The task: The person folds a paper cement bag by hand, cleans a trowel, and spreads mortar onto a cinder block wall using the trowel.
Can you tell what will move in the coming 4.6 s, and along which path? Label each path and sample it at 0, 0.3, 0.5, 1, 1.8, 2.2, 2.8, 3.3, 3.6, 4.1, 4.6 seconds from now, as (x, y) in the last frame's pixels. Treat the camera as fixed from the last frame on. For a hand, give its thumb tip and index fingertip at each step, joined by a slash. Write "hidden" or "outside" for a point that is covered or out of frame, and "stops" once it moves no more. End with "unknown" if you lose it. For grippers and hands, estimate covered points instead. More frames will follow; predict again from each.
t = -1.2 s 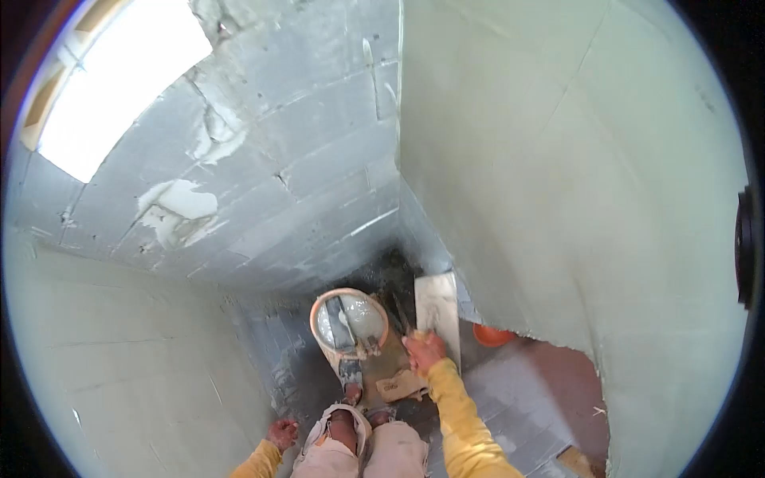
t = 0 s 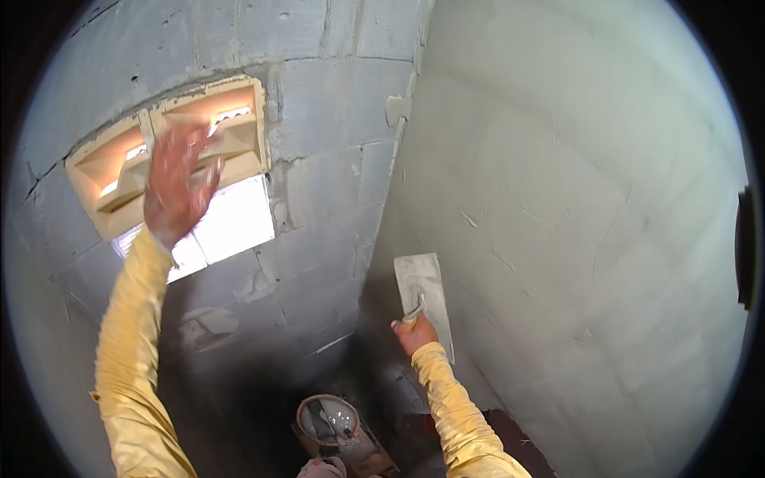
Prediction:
rectangular steel trowel with wooden handle: (423, 305) (367, 234) (347, 156) (349, 138) (355, 118) (344, 171) (434, 144) (437, 137) (426, 168) (432, 151) (429, 84)
left hand: (212, 165)/(212, 136) outside outside outside outside outside (251, 7)/outside stops
right hand: (392, 326)/(409, 319) (372, 241)/(378, 242) (360, 153)/(362, 165) (364, 137)/(360, 151) (373, 116)/(365, 125) (366, 167)/(362, 177) (395, 150)/(417, 148) (402, 148)/(424, 141) (392, 184)/(412, 175) (396, 163)/(418, 156) (390, 77)/(415, 82)

